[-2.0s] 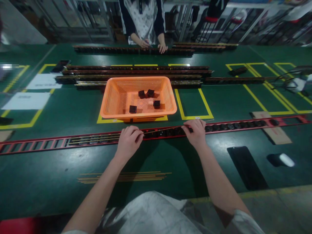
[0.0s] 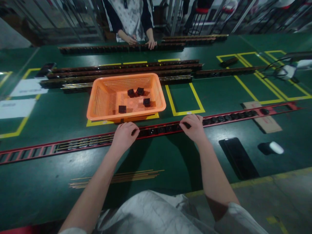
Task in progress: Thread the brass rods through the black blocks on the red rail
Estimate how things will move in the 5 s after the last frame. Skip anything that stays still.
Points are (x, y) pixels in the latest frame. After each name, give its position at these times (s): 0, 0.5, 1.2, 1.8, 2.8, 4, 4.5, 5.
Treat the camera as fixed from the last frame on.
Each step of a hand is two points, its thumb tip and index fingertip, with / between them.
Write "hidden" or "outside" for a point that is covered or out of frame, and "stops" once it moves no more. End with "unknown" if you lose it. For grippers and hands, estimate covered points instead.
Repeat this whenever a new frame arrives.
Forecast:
left hand: (138, 130)/(138, 132) (135, 130)/(138, 130) (128, 131)/(133, 131) (139, 134)/(144, 131) (138, 132)/(142, 130) (136, 135)/(142, 130) (136, 135)/(142, 130) (135, 143)/(140, 135)

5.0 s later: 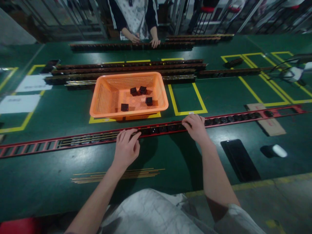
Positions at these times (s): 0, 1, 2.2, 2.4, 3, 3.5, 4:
thin brass rod: hidden hidden (113, 163) (113, 162) (113, 162) (148, 146) (149, 147)
left hand: (136, 141)/(142, 134) (150, 169)/(153, 167) (146, 153)/(147, 154) (145, 152)/(146, 152) (146, 152)/(147, 151) (140, 150)/(141, 151) (145, 148)/(147, 149)
right hand: (184, 122)/(183, 124) (185, 123)/(184, 124) (155, 151)/(154, 153) (153, 150)/(152, 151) (155, 148)/(153, 152) (179, 132)/(177, 132) (166, 139)/(163, 138)

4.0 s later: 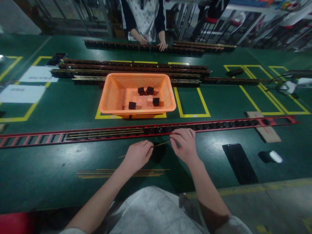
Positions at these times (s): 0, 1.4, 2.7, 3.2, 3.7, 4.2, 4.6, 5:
thin brass rod: (156, 146) (174, 127) stops
left hand: (151, 147)/(153, 148) (159, 150)/(161, 137) stops
right hand: (173, 139)/(170, 138) (182, 129)/(179, 129) (180, 128)/(177, 128) stops

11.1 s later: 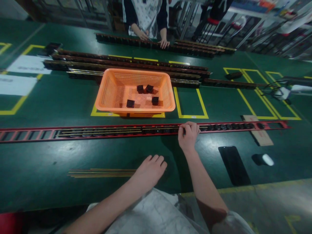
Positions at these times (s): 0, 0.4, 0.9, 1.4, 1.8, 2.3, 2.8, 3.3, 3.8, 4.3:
thin brass rod: hidden hidden (130, 160) (130, 152) (159, 142) (171, 136) (176, 133) stops
left hand: (161, 169)/(162, 167) (160, 169)/(163, 169) (158, 153)/(161, 154) (155, 146)/(156, 145) (152, 144)/(152, 145) (158, 144)/(161, 143) (166, 143)/(167, 132) (167, 146)/(168, 132) (166, 146)/(170, 133) (166, 146)/(171, 133)
right hand: (181, 127)/(180, 128) (181, 127)/(180, 128) (168, 141)/(166, 142) (163, 142)/(161, 144) (190, 130)/(186, 133) (208, 127)/(203, 128) (211, 126)/(210, 128) (212, 127)/(211, 129) (209, 126)/(209, 127) (205, 126)/(208, 126)

